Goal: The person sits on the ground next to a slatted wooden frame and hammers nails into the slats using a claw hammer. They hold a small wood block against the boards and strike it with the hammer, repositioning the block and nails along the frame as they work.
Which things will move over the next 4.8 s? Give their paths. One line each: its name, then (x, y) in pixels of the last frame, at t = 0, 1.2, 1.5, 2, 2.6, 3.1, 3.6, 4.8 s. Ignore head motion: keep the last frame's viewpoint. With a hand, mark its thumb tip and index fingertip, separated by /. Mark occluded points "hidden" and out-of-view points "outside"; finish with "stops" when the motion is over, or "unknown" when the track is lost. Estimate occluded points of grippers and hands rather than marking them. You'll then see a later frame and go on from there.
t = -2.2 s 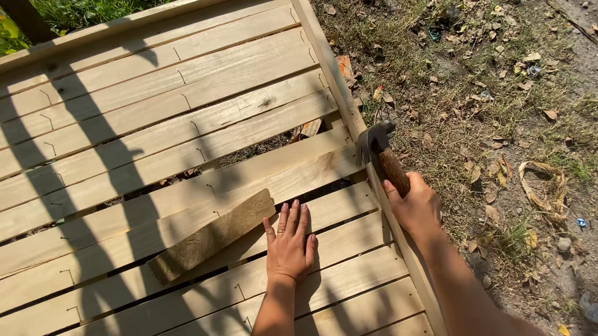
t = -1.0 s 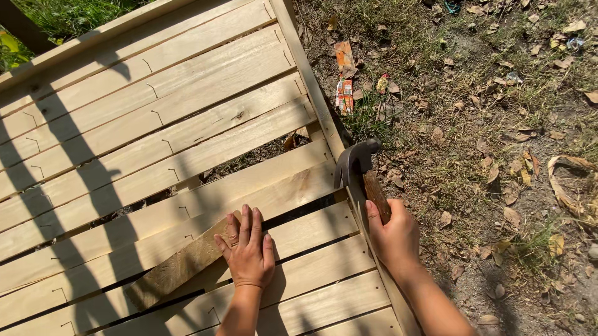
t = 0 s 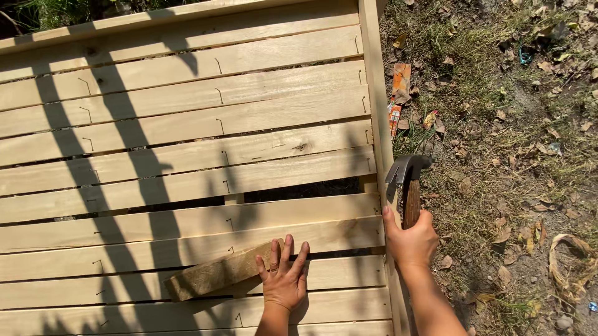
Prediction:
claw hammer: (410, 189) (410, 222) (406, 221) (369, 210) (341, 214) (353, 201) (341, 190) (368, 212)
small wood block: (224, 272) (231, 267) (238, 230) (249, 198) (253, 192) (255, 183) (253, 185) (269, 172)
left hand: (303, 272)/(306, 245) (273, 225)/(253, 198) (274, 190)/(273, 171) (289, 165)/(296, 159) (292, 162)/(295, 160) (267, 177)/(287, 158) (266, 173)/(284, 156) (305, 152)/(302, 148)
right hand: (387, 209)/(415, 214) (394, 227)/(392, 237) (390, 226)/(389, 235) (359, 219)/(352, 229) (332, 217)/(329, 231) (344, 201)/(339, 216) (335, 192)/(334, 198) (361, 219)/(356, 227)

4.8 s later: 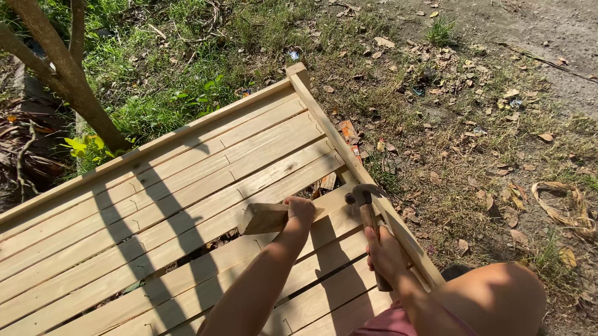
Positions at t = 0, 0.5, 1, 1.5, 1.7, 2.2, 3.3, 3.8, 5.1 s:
claw hammer: (369, 221) (415, 217) (395, 212) (393, 213) (362, 202) (358, 213) (359, 212) (362, 204) (359, 203)
small wood block: (276, 217) (335, 271) (348, 279) (348, 279) (348, 279) (348, 279) (348, 279) (297, 243) (295, 185)
long pale wooden slat: (196, 269) (196, 269) (240, 251) (239, 246) (242, 245) (237, 251) (226, 251) stops
left hand: (303, 207)/(299, 206) (355, 279)/(341, 248) (323, 198)/(317, 207) (321, 195)/(313, 207) (321, 195)/(315, 206) (324, 196)/(318, 208) (339, 243)/(326, 234) (297, 262)/(286, 235) (305, 192)/(311, 184)
right hand: (366, 228)/(367, 240) (406, 218)/(403, 229) (385, 226)/(388, 236) (384, 230)/(388, 238) (359, 224)/(369, 221) (362, 242)/(372, 242) (359, 233)/(368, 229) (359, 215)/(364, 219) (361, 216)/(374, 212)

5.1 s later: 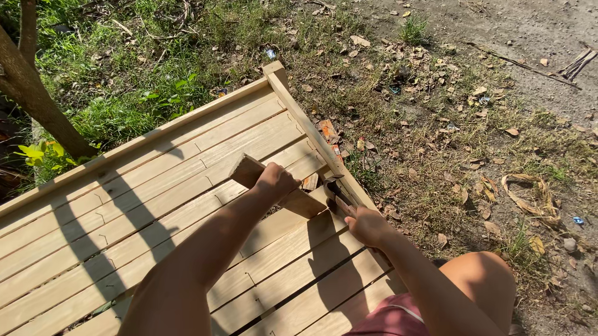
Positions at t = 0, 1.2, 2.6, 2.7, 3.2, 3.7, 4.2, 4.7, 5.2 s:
claw hammer: (342, 203) (316, 287) stops
small wood block: (277, 188) (266, 206) (261, 218) (266, 219) (244, 217) (244, 223) (263, 193) (260, 208) (256, 214)
long pale wooden slat: (234, 279) (234, 279) (249, 264) (260, 256) (226, 281) (226, 278) (228, 274) (250, 259) (261, 259)
left hand: (287, 193)/(293, 185) (273, 210)/(276, 205) (263, 216)/(265, 209) (271, 220)/(272, 209) (236, 236)/(249, 214) (242, 239)/(250, 218) (267, 191)/(273, 189) (276, 214)/(279, 206) (276, 211)/(268, 205)
right hand: (344, 215)/(357, 211) (326, 234)/(330, 206) (335, 236)/(324, 208) (338, 238)/(327, 209) (342, 241)/(328, 216) (344, 233)/(332, 217) (347, 239)/(334, 210) (346, 241)/(334, 209) (329, 243)/(327, 214)

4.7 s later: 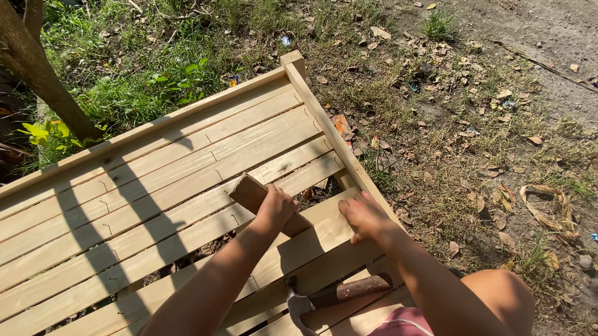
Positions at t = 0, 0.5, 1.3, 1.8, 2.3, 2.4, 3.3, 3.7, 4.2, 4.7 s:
claw hammer: (329, 296) (329, 296) (329, 296) (325, 298) (382, 246) (385, 238) (344, 259) (411, 198) (389, 217) (361, 219)
small wood block: (269, 205) (262, 209) (259, 218) (270, 226) (274, 222) (274, 223) (272, 221) (283, 217) (284, 221) (295, 204)
long pale wooden slat: (263, 268) (277, 273) (322, 239) (219, 304) stops
left hand: (284, 210)/(287, 203) (283, 206)/(275, 200) (258, 228)/(274, 203) (270, 231)/(281, 210) (274, 225)/(283, 212) (274, 225)/(283, 213) (281, 224)/(289, 211) (277, 226)/(285, 212) (280, 222)/(276, 214) (315, 206)/(300, 203)
right hand: (354, 243)/(344, 209) (338, 245)/(338, 215) (324, 245)/(332, 213) (337, 301)/(323, 281) (372, 257)/(376, 248) (368, 237)/(370, 241) (326, 249)/(339, 240) (402, 197)/(400, 210) (381, 219)/(386, 231) (371, 222)/(380, 225)

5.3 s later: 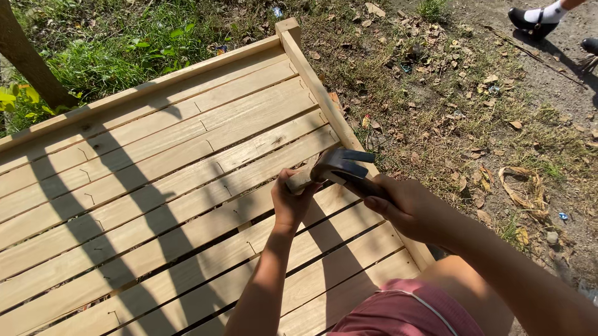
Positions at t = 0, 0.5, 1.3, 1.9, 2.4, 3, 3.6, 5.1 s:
claw hammer: (355, 182) (347, 192) (407, 186) (389, 196) (391, 193) (400, 186) (377, 210) (353, 211)
small wood block: (299, 182) (303, 186) (317, 180) (316, 181) (317, 181) (316, 180) (303, 196) (276, 199)
left hand: (320, 181)/(303, 179) (324, 186)/(310, 182) (327, 184)/(312, 178) (328, 183)/(312, 179) (329, 183)/(313, 179) (328, 183)/(312, 178) (316, 197)/(309, 188) (303, 201)/(296, 199)
right hand: (366, 201)/(371, 199) (351, 210)/(358, 206) (402, 193)/(398, 195) (380, 194)/(387, 208) (384, 190)/(388, 204) (389, 188)/(392, 200) (371, 212)/(372, 223) (348, 210)/(346, 222)

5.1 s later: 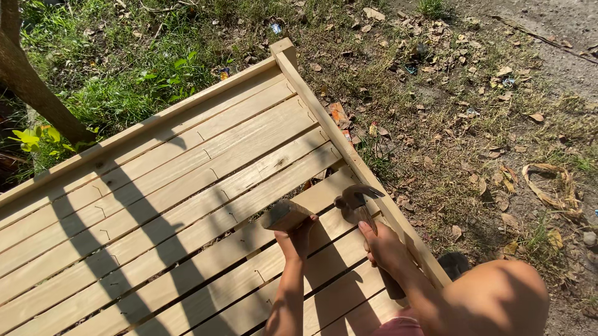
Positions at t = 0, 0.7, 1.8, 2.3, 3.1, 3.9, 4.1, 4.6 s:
claw hammer: (366, 224) (409, 213) (411, 212) (388, 199) (409, 173) (381, 191) (405, 216) (385, 223)
small wood block: (287, 217) (312, 188) (286, 198) (292, 198) (306, 196) (306, 196) (274, 211) (253, 155)
left hand: (314, 216)/(307, 215) (327, 202)/(312, 199) (317, 203)/(302, 206) (322, 202)/(306, 203) (332, 200)/(315, 200) (333, 200)/(316, 200) (313, 200)/(282, 198) (279, 155)/(264, 154)
right hand: (360, 224)/(360, 235) (405, 213)/(399, 222) (406, 215)/(401, 223) (377, 208)/(385, 203) (393, 191)/(396, 189) (373, 194)/(376, 206) (396, 216)/(398, 228) (379, 226)/(378, 233)

